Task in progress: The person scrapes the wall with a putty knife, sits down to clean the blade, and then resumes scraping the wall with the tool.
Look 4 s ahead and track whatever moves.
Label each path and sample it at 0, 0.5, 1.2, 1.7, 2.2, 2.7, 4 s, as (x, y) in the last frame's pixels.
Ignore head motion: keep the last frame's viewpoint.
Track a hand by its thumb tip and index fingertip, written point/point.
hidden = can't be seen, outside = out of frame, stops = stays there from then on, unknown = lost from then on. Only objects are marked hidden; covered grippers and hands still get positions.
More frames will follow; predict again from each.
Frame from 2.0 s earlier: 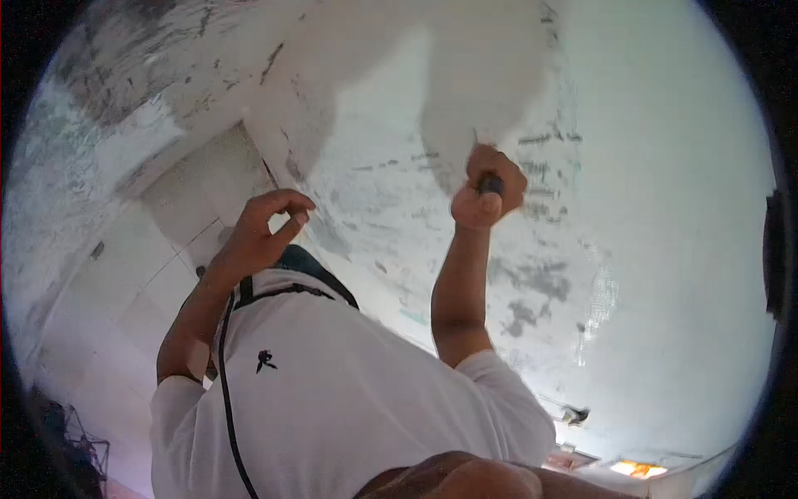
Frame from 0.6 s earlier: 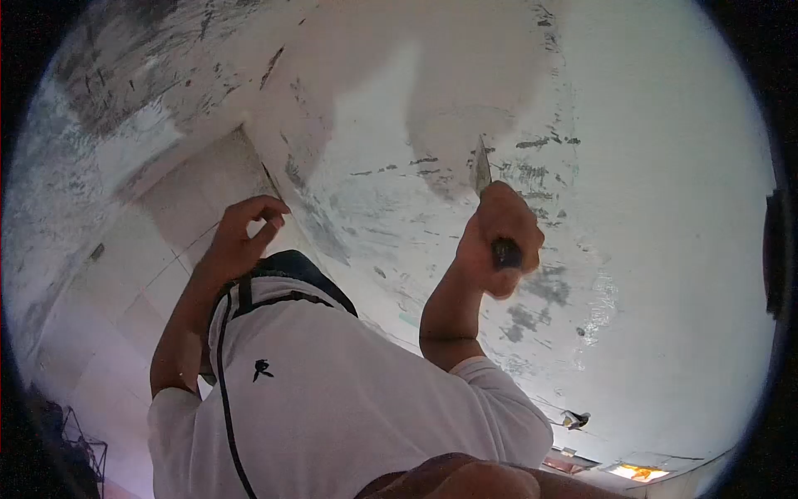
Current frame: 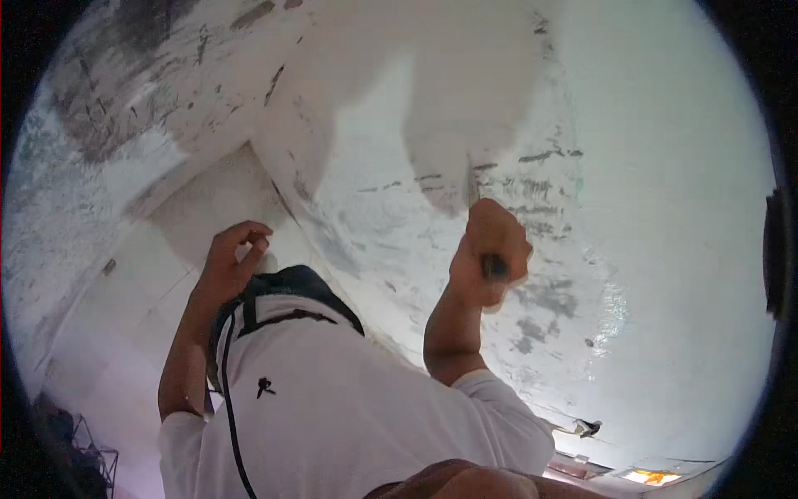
putty knife with black handle: (481, 221) (422, 235) (351, 245) (383, 262) (361, 264) (354, 277) (509, 269)
left hand: (264, 243)/(268, 235) (138, 281)/(131, 273) (222, 242)/(216, 228) (228, 279)/(224, 243) (241, 319)/(244, 296) (257, 296)/(255, 280) (321, 269)/(329, 251)
right hand: (453, 194)/(465, 211) (425, 249)/(423, 237) (339, 237)/(342, 245) (370, 252)/(373, 258) (347, 260)/(352, 264) (345, 273)/(350, 276) (524, 321)/(506, 284)

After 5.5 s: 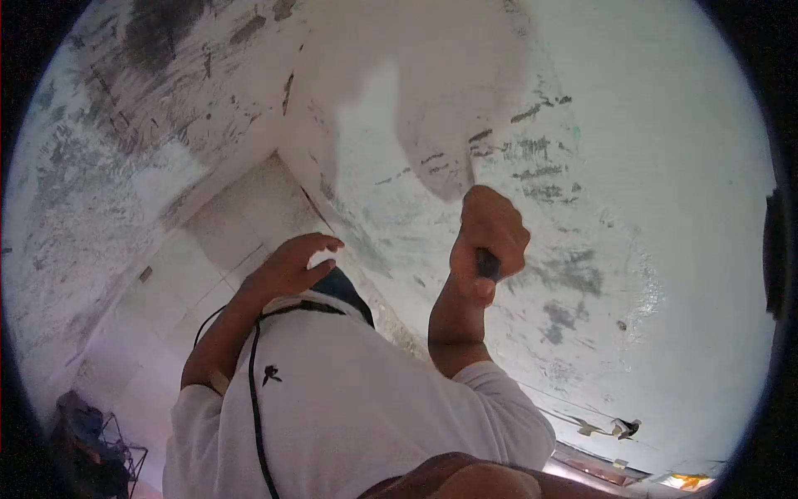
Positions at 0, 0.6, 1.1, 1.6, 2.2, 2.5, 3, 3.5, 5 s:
putty knife with black handle: (480, 218) (474, 208) (477, 198) (461, 168) (471, 193) (455, 168) (461, 180) (469, 181) (445, 154)
left hand: (333, 259)/(339, 242) (334, 250)/(341, 232) (321, 249)/(329, 230) (307, 250)/(315, 232) (308, 244)/(314, 229) (304, 255)/(311, 237) (298, 251)/(303, 233) (296, 245)/(304, 226) (286, 228)/(291, 212)
right hand: (467, 167)/(467, 198) (462, 184)/(466, 193) (447, 188)/(458, 193) (440, 170)/(452, 183) (456, 204)/(457, 187) (441, 170)/(461, 181) (440, 156)/(452, 170) (467, 199)/(458, 170) (434, 158)/(444, 155)

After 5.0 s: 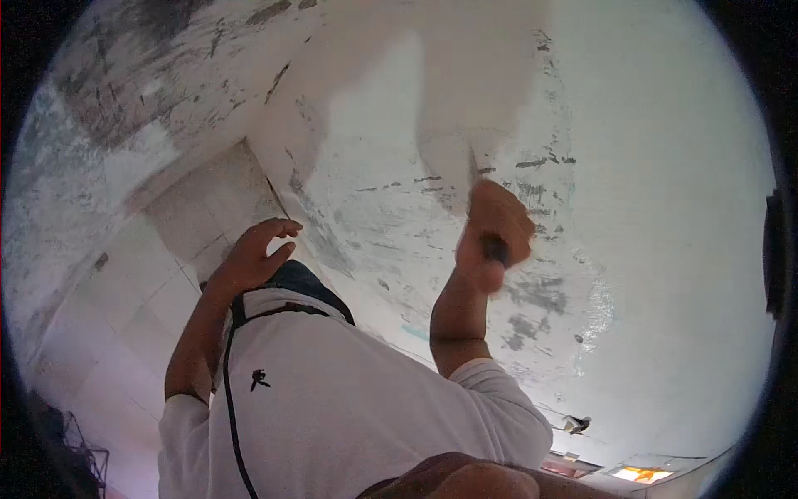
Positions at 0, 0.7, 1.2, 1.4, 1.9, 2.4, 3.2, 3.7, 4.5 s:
putty knife with black handle: (484, 207) (482, 189) (468, 161) (481, 179) (468, 191) (494, 221) (485, 227) (467, 245) (489, 241)
left hand: (291, 241)/(296, 223) (288, 243)/(294, 226) (278, 243)/(286, 227) (278, 249)/(286, 233) (276, 239)/(283, 223) (284, 243)/(290, 227) (274, 235)/(278, 221) (306, 241)/(312, 225) (331, 246)/(340, 231)
right hand: (484, 216)/(474, 201) (475, 192)/(468, 185) (480, 176)/(474, 183) (477, 174)/(471, 182) (475, 204)/(470, 185) (476, 187)/(472, 190) (476, 207)/(468, 205) (441, 237)/(435, 244) (492, 275)/(472, 250)

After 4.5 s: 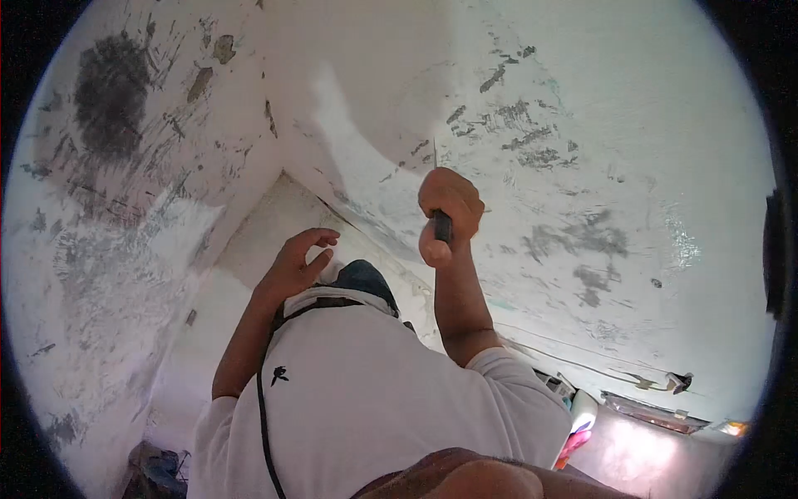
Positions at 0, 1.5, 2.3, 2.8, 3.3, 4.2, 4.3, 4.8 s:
putty knife with black handle: (440, 200) (436, 196) (453, 206) (433, 208) (452, 213) (438, 194) (449, 198) (446, 181)
left hand: (330, 252)/(336, 236) (343, 285)/(350, 267) (330, 273)/(335, 256) (329, 270)/(334, 255) (338, 266)/(345, 250) stops
right hand: (441, 244)/(435, 217) (408, 233)/(429, 212) (425, 234)/(438, 225) (407, 203)/(426, 192) (444, 238)/(434, 209) (404, 234)/(420, 200) (411, 224)/(425, 190) (402, 218)/(427, 209)

